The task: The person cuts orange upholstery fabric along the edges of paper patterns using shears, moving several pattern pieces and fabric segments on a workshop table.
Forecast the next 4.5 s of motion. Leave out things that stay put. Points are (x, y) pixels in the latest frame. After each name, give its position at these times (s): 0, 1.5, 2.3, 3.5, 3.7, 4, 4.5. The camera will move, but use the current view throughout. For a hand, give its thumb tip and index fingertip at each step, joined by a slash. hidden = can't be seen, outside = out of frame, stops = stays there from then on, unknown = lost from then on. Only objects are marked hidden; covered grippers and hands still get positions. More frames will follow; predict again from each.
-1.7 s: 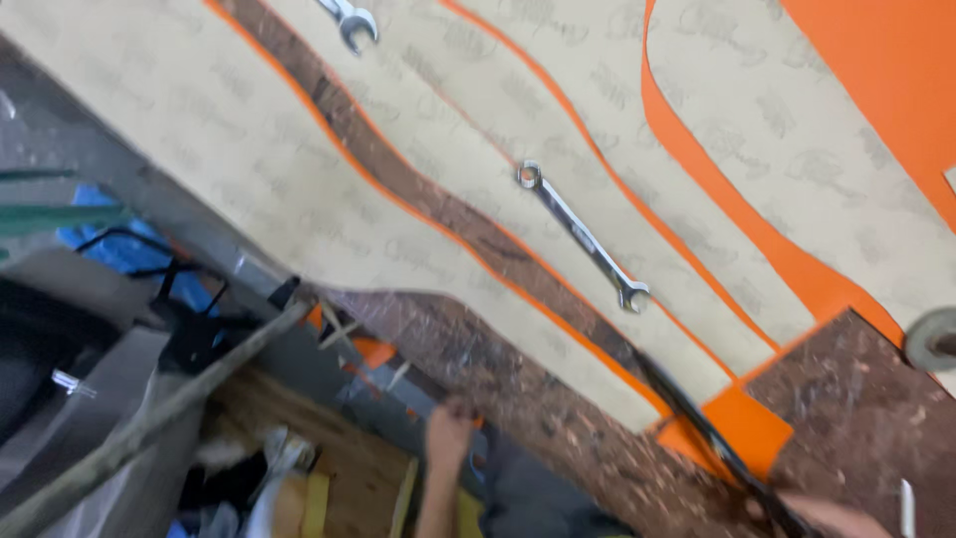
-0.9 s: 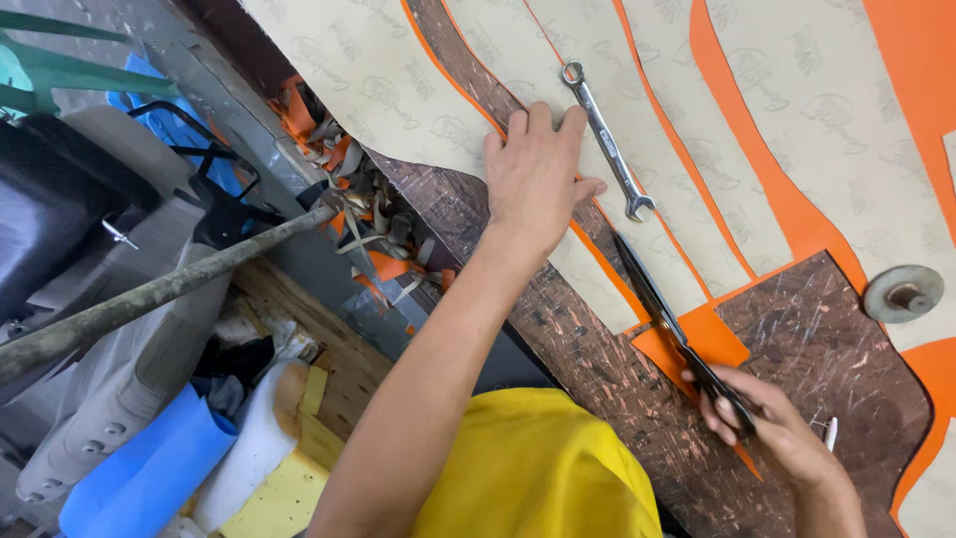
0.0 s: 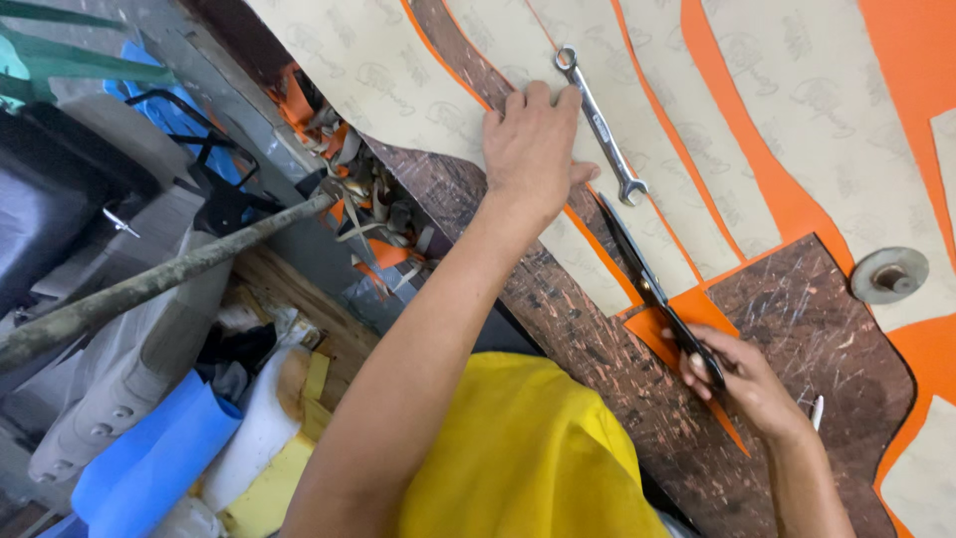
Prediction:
large black-handled shears: (660, 299) (660, 282) (645, 261) (649, 237) (649, 236) (641, 230) (701, 281)
narrow wavy beige pattern strip: (508, 37) (508, 37) (506, 54) (513, 70) stops
left hand: (588, 173)/(566, 105) (561, 134)/(549, 89) (530, 99)/(523, 69) (512, 89)/(523, 91) (510, 89)/(523, 89) (510, 89)/(525, 89) (513, 139)/(530, 104)
right hand: (689, 355)/(669, 335) (687, 327)/(666, 307) (684, 310)/(662, 292) (696, 287)/(671, 260) (692, 282)/(668, 259) (692, 278)/(662, 250) (767, 330)/(745, 308)

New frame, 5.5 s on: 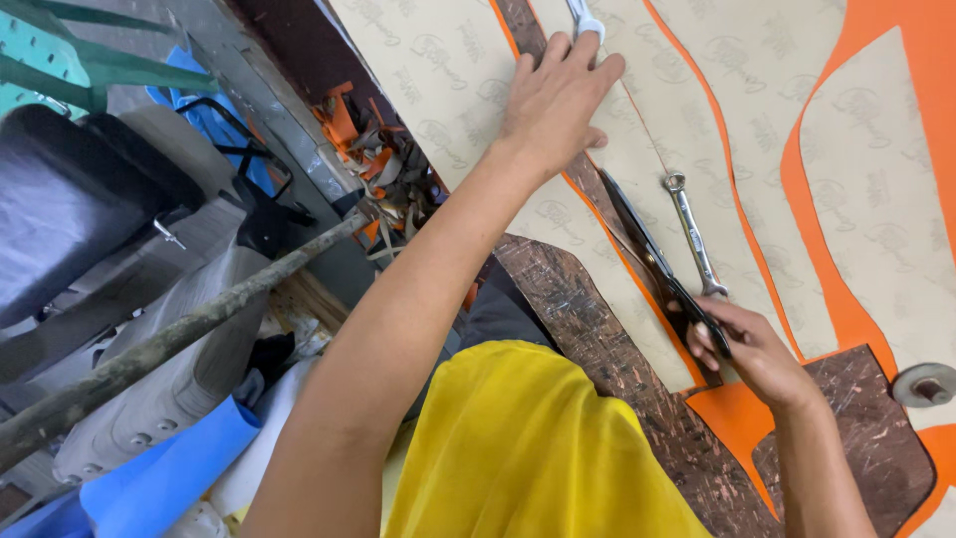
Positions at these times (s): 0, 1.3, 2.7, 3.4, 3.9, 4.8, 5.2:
large black-handled shears: (672, 281) (640, 268) (605, 233) (601, 226) (594, 219) (765, 441) (744, 460)
narrow wavy beige pattern strip: (621, 127) (615, 132) (612, 156) (609, 164) (606, 161) (724, 193) (724, 193)
left hand: (597, 143)/(615, 74) (574, 81)/(594, 71) (563, 67)/(574, 43) (548, 74)/(556, 27) (545, 70)/(557, 23) (685, 368)/(722, 343) (679, 357)/(731, 338)
right hand: (695, 330)/(676, 313) (660, 323)/(643, 303) (616, 295)/(601, 280) (616, 286)/(601, 270) (609, 280)/(597, 264) (754, 500)/(730, 466) (733, 516)/(718, 479)

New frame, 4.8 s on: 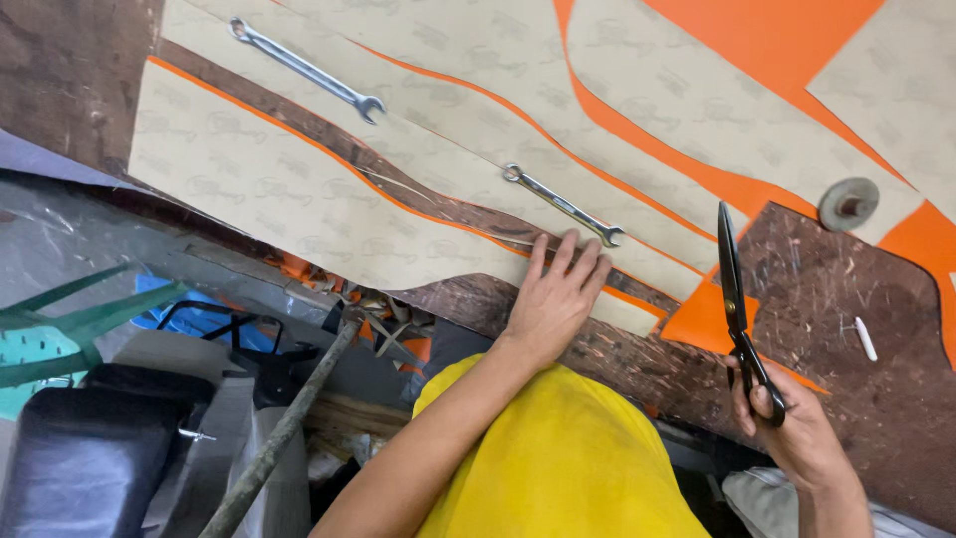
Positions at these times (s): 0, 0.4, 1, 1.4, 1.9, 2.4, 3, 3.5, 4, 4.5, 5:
large black-handled shears: (738, 321) (751, 353) (766, 348) (739, 358) (743, 342) (786, 312) (782, 310) (773, 303) (734, 339) (730, 333) (751, 337)
small silver combination wrench: (562, 205) (562, 205) (562, 205) (562, 205) (562, 205) (538, 183) (558, 195) (591, 229) (576, 225) stops
left hand: (587, 295)/(601, 254) (591, 289)/(619, 246) (638, 314)/(653, 267) (637, 308)/(653, 263) (637, 300)/(648, 264) (532, 206)/(557, 180) (567, 200)/(583, 198) (615, 244)/(624, 241) (644, 293)/(648, 270) (637, 285)/(632, 264) (641, 280)/(629, 267)
right hand: (756, 386)/(727, 366) (771, 416)/(745, 387) (781, 408)/(754, 383) (778, 415)/(736, 397) (794, 396)/(752, 382) (813, 371)/(782, 349) (803, 369)/(774, 346) (796, 363)/(767, 341) (787, 395)/(749, 381) (802, 377)/(749, 375) (815, 383)/(766, 375)

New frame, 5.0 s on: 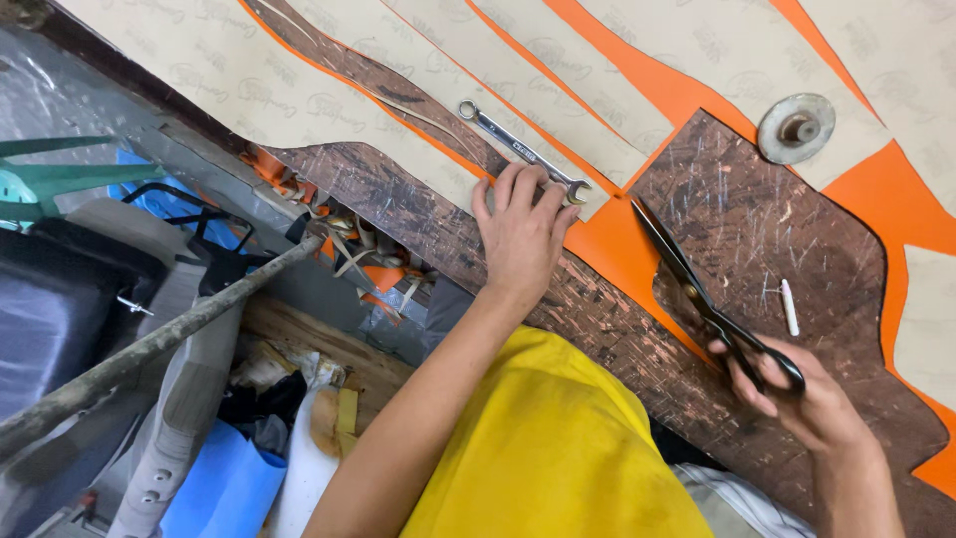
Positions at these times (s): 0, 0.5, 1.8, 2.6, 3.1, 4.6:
large black-handled shears: (705, 303) (726, 290) (697, 273) (693, 272) (695, 268) (651, 206)
left hand: (576, 211)/(563, 195) (575, 213)/(563, 193) (576, 214)/(563, 194) (574, 213)/(561, 195) (576, 214)/(562, 191) (574, 203)/(509, 149)
right hand: (763, 360)/(717, 350) (768, 350)/(738, 326) (743, 335)/(725, 307) (735, 335)/(715, 314) (744, 326)/(724, 303) (690, 255)/(669, 241)

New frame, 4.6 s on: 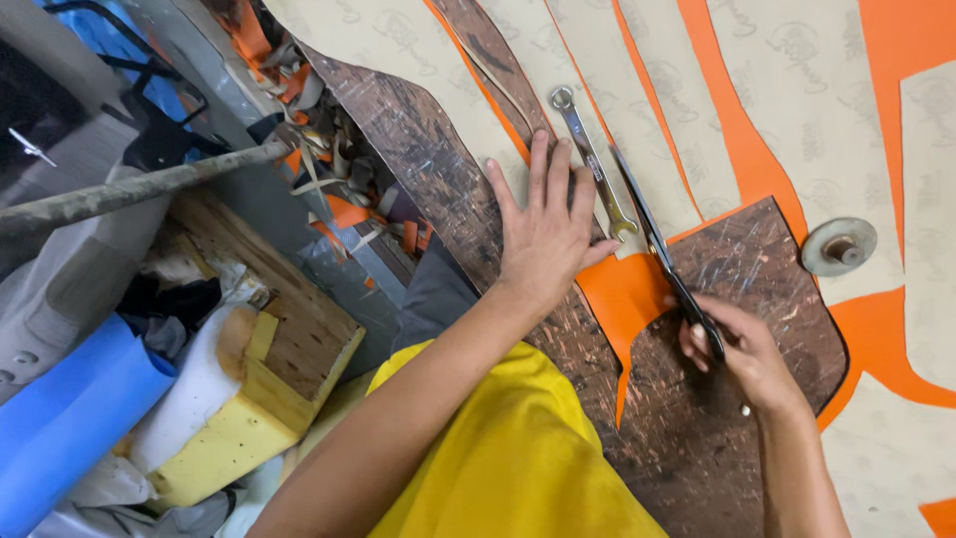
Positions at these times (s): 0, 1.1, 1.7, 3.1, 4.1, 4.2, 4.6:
large black-handled shears: (672, 273) (663, 222) (646, 177) (637, 152) (594, 75) (595, 77) (578, 49)
left hand: (614, 249)/(578, 170) (617, 235)/(579, 162) (621, 226)/(587, 154) (510, 19)/outside (511, 32)/outside stops
right hand: (691, 334)/(672, 310) (681, 277)/(665, 256) (668, 231)/(651, 219) (657, 193)/(638, 185) (611, 119)/(600, 123) (610, 118)/(601, 128) (595, 88)/(589, 100)

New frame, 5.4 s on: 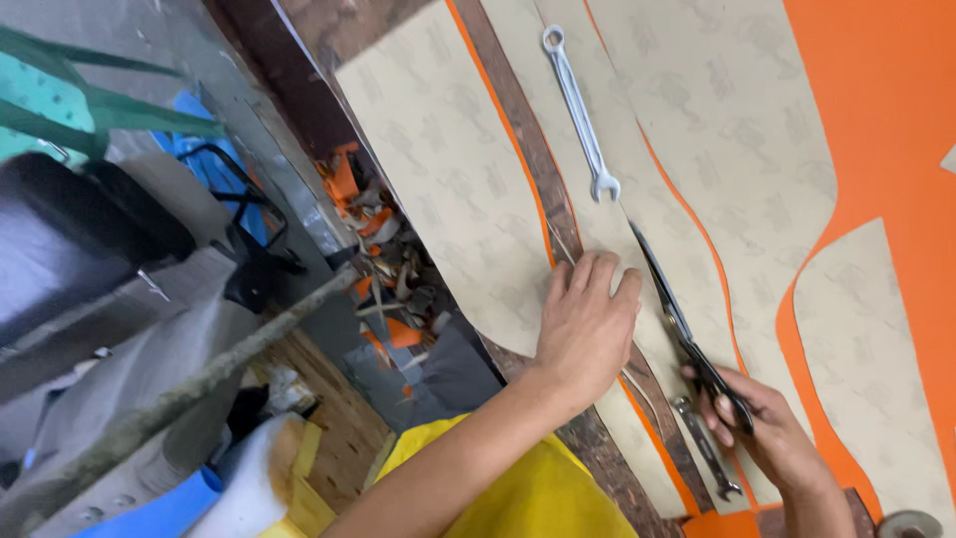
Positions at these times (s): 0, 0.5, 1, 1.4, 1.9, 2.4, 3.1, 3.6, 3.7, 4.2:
large black-handled shears: (687, 341) (680, 342) (674, 324) (670, 324) (667, 308) (650, 286) (645, 272) (630, 237) (626, 228) (632, 245)
left hand: (630, 313)/(632, 263) (569, 165)/(563, 114) (574, 202)/(518, 108) (572, 203)/(566, 121) (577, 207)/(527, 122) (577, 214)/(528, 117) (581, 223)/(535, 132) (581, 222)/(539, 135) (582, 223)/(538, 136) (547, 168)/(494, 54)
right hand: (715, 397)/(686, 376) (711, 397)/(683, 378) (704, 381)/(676, 360) (701, 378)/(673, 362) (690, 370)/(669, 348) (671, 346)/(651, 324) (664, 326)/(647, 310) (651, 297)/(634, 280) (647, 287)/(629, 272) (653, 296)/(635, 284)

